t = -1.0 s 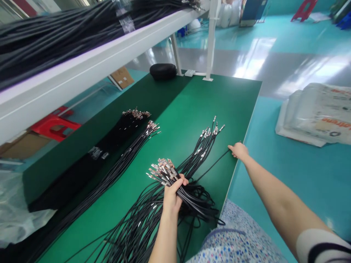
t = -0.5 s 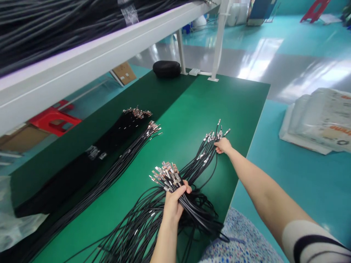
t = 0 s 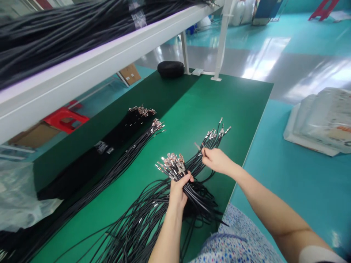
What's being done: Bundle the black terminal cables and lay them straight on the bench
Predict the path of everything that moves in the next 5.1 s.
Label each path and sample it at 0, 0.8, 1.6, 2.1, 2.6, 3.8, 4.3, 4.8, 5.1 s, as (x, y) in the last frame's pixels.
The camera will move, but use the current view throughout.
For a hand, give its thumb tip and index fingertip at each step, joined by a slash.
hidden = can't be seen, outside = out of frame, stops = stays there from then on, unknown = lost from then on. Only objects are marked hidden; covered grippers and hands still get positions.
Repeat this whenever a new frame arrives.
thick bundle of black terminal cables: (193, 196) (194, 187) (193, 185) (195, 201) (195, 202) (193, 194) (192, 189) (197, 199) (183, 227)
left hand: (190, 175)/(189, 173) (190, 167)/(191, 170) (189, 167)/(189, 167) (191, 181)/(187, 175) (191, 183)/(191, 184) (189, 175)/(187, 172) (187, 170)/(185, 170) (192, 179)/(190, 178) (176, 200)/(173, 199)
right hand: (204, 159)/(204, 161) (214, 143)/(216, 147) (222, 133)/(222, 135) (187, 173)/(190, 179) (206, 154)/(210, 160) (189, 182)/(191, 184) (217, 150)/(221, 155) (203, 164)/(207, 168) (207, 158)/(205, 161)

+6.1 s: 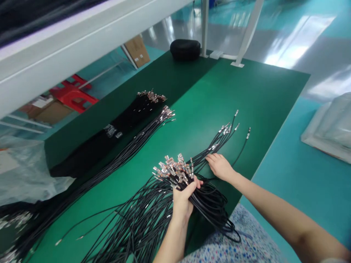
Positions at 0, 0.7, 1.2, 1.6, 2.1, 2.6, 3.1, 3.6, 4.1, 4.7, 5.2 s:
thick bundle of black terminal cables: (203, 204) (199, 206) (213, 219) (213, 204) (212, 197) (210, 188) (208, 178) (210, 199) (207, 193) (206, 194) (207, 200)
thin bunch of black terminal cables: hidden hidden hidden hidden hidden hidden hidden (215, 146) (215, 146) (211, 148) (205, 154)
left hand: (197, 182)/(196, 182) (189, 183)/(186, 181) (208, 198)/(200, 182) (212, 179)/(206, 167) (213, 175)/(211, 170) (205, 166)/(203, 164) (204, 161)/(203, 162) (208, 177)/(203, 170) (202, 172)/(199, 171) (200, 172)/(198, 171) (199, 176)/(197, 175)
right hand: (210, 163)/(205, 160) (207, 151)/(207, 155) (206, 191)/(207, 190) (210, 174)/(217, 180) (206, 171)/(212, 177) (248, 137)/(248, 139) (235, 125)/(237, 127) (207, 187)/(209, 190) (230, 140)/(232, 144) (221, 137)/(223, 138) (231, 142)/(233, 144)

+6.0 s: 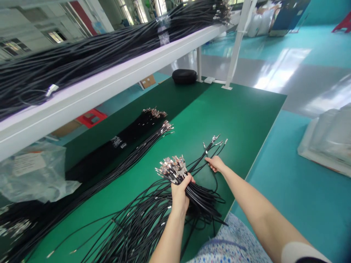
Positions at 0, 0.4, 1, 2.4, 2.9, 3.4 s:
thick bundle of black terminal cables: (196, 197) (194, 202) (187, 253) hidden hidden hidden
left hand: (190, 175)/(190, 175) (188, 181)/(187, 180) (177, 225)/(176, 212) unknown
right hand: (206, 159)/(209, 165) (203, 169)/(206, 175) (181, 227)/(195, 233) unknown

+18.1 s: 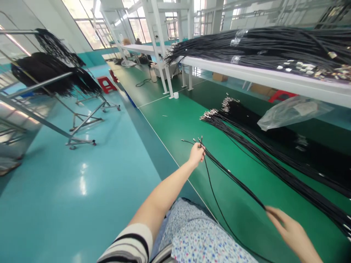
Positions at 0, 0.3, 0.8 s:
thin bunch of black terminal cables: (252, 196) (239, 178) (254, 193)
left hand: (205, 146)/(204, 149) (213, 151)/(212, 151) (213, 157)/(211, 159)

